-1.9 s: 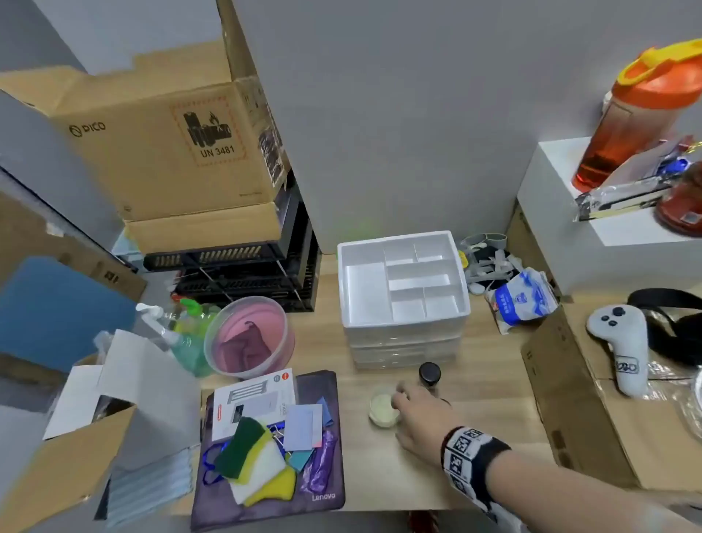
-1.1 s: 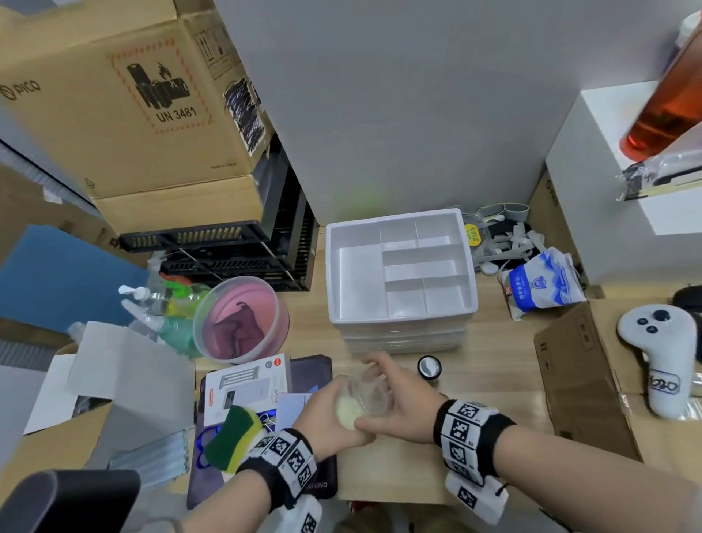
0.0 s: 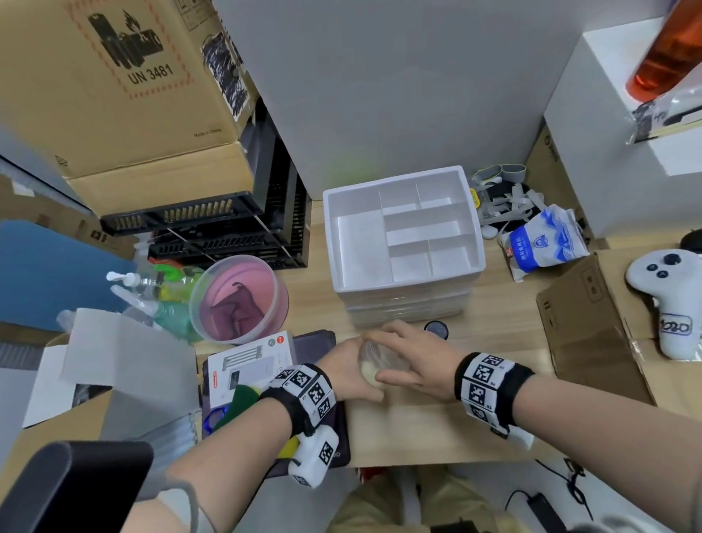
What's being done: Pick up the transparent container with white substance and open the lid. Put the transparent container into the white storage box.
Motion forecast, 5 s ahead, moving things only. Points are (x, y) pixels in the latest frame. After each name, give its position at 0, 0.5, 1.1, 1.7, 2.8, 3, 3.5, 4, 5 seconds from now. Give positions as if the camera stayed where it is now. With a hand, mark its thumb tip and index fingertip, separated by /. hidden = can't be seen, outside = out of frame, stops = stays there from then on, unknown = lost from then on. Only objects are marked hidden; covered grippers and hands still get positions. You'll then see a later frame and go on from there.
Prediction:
transparent container with white substance: (380, 362) (382, 357) (380, 351) (377, 343) (353, 278) (350, 235) (360, 254) (357, 260) (353, 250)
left hand: (384, 394)/(381, 358) (385, 386)/(380, 341) (390, 383)/(390, 345) (384, 380)/(392, 353) (374, 319)/(366, 275) (385, 275)/(365, 248) (343, 278)/(367, 247) (356, 221)/(379, 245) (358, 210)/(385, 239)
right hand: (377, 371)/(364, 329) (379, 365)/(366, 324) (377, 357)/(370, 320) (374, 348)/(374, 320) (334, 298)/(345, 244) (330, 245)/(343, 205) (343, 245)/(346, 211) (344, 251)/(353, 221) (349, 225)/(358, 206)

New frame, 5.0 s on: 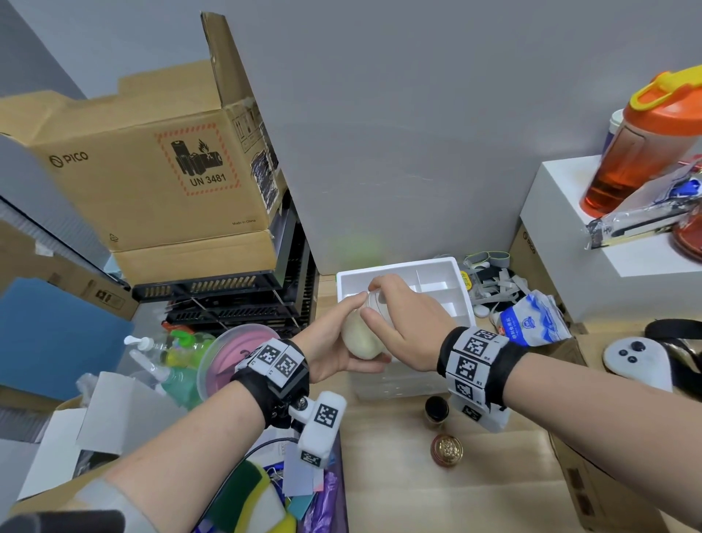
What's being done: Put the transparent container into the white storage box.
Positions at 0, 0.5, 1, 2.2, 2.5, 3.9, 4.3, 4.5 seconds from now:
left hand: (371, 294)/(392, 319) (367, 292)/(390, 323) (368, 293)/(392, 317) (366, 291)/(390, 316) (372, 293)/(388, 318) (372, 290)/(387, 305) (371, 285)/(388, 294) (370, 287)/(390, 297)
right hand: (365, 309)/(371, 291) (371, 305)/(371, 288) (361, 322)/(366, 292) (362, 322)/(367, 294) (363, 323)/(366, 299) (359, 311)/(371, 283) stops

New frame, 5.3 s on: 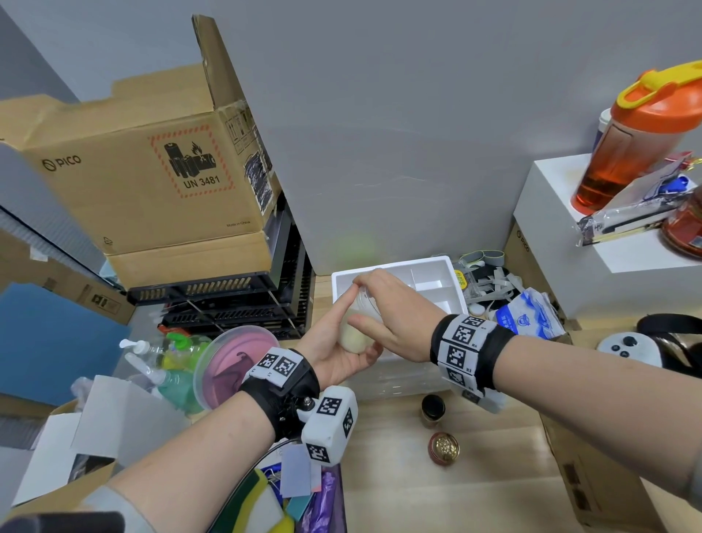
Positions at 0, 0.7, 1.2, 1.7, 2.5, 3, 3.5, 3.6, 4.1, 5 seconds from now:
transparent container with white substance: (359, 323) (357, 318) (363, 317) (366, 314) (363, 318) (357, 313) (356, 319) (356, 319) (353, 311) (359, 307)
left hand: (363, 281)/(387, 306) (355, 281)/(382, 317) (364, 289)/(380, 317) (363, 280)/(380, 314) (360, 281)/(380, 326) (356, 274)/(379, 319) (357, 281)/(371, 329) (358, 281)/(372, 333) (350, 273)/(382, 319) (334, 291)/(330, 325)
right hand: (351, 315)/(354, 285) (369, 328)/(359, 273) (370, 324)/(364, 275) (371, 315)/(369, 276) (373, 323)/(358, 276) (362, 313)/(350, 274) (361, 312)/(349, 281) (361, 314)/(349, 284) (355, 313)/(349, 270) (353, 332)/(343, 274)

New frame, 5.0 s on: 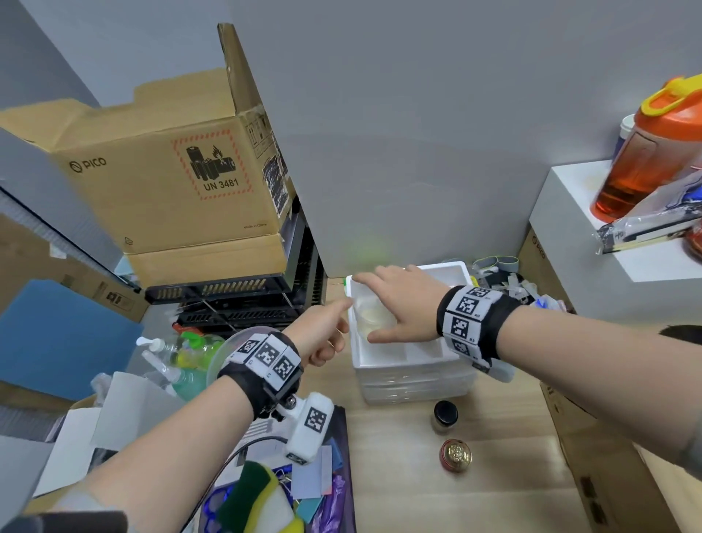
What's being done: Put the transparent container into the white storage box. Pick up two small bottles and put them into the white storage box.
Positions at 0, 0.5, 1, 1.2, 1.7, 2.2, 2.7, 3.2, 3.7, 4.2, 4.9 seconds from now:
transparent container with white substance: (374, 311) (373, 335) stops
small bottle with black cap: (444, 416) (444, 416) (444, 416) (444, 416) (444, 416) (444, 416) (446, 415) (451, 425) (469, 418) (460, 420) (468, 420)
small bottle with gold cap: (455, 455) (455, 455) (455, 455) (455, 455) (457, 448) (456, 448) (427, 446) (424, 456) stops
left hand: (349, 295)/(345, 328) (375, 329)/(356, 352) (408, 432)/(397, 423) (436, 450)/(423, 433) (446, 473)/(448, 453) (460, 458)/(451, 450) (432, 451)/(417, 437) (452, 451)/(452, 407) (470, 443)/(464, 431) (457, 442)/(448, 430) (415, 477)/(415, 438)
right hand: (369, 336)/(359, 277) (369, 367)/(362, 296) (467, 425)/(480, 415) (449, 475)/(473, 443) (450, 472)/(463, 446) (455, 471)/(464, 444) (439, 422)/(442, 399) (447, 433)/(454, 411) (463, 434)/(470, 394) (459, 428)/(471, 412) (465, 427)/(475, 411)

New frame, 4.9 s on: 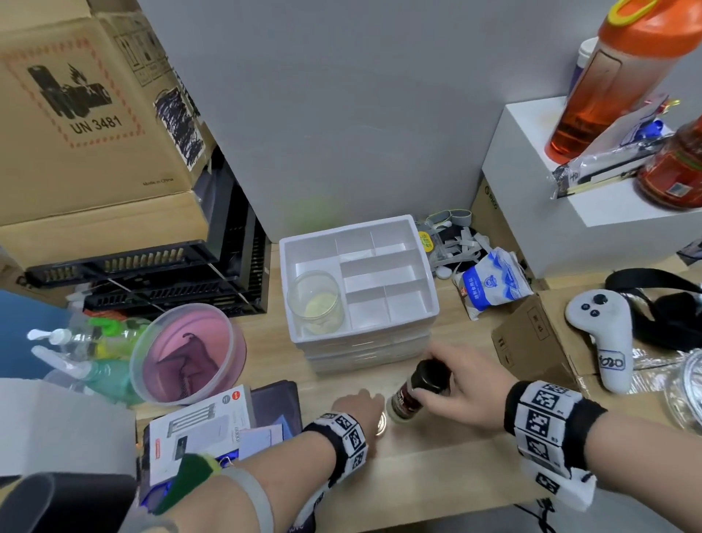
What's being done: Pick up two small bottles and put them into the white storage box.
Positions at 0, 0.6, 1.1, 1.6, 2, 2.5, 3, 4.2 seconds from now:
small bottle with black cap: (419, 388) (406, 275) (377, 296) (372, 294) (372, 295) (373, 296) (397, 227) (358, 259)
small bottle with gold cap: (380, 422) (387, 370) (355, 243) (363, 258) (363, 262) (359, 264) (351, 260) (365, 301)
left hand: (371, 444)/(370, 405) (389, 390)/(360, 370) (347, 266)/(340, 244) (350, 284)/(358, 261) (353, 285)/(362, 264) (352, 287)/(361, 267) (345, 279)/(340, 258) (355, 302)/(341, 285)
right hand: (416, 397)/(426, 377) (404, 286)/(412, 265) (373, 309)/(374, 285) (376, 312)/(385, 287) (375, 310)/(383, 287) (371, 316)/(366, 276) (388, 239)/(403, 218) (359, 273)/(361, 250)

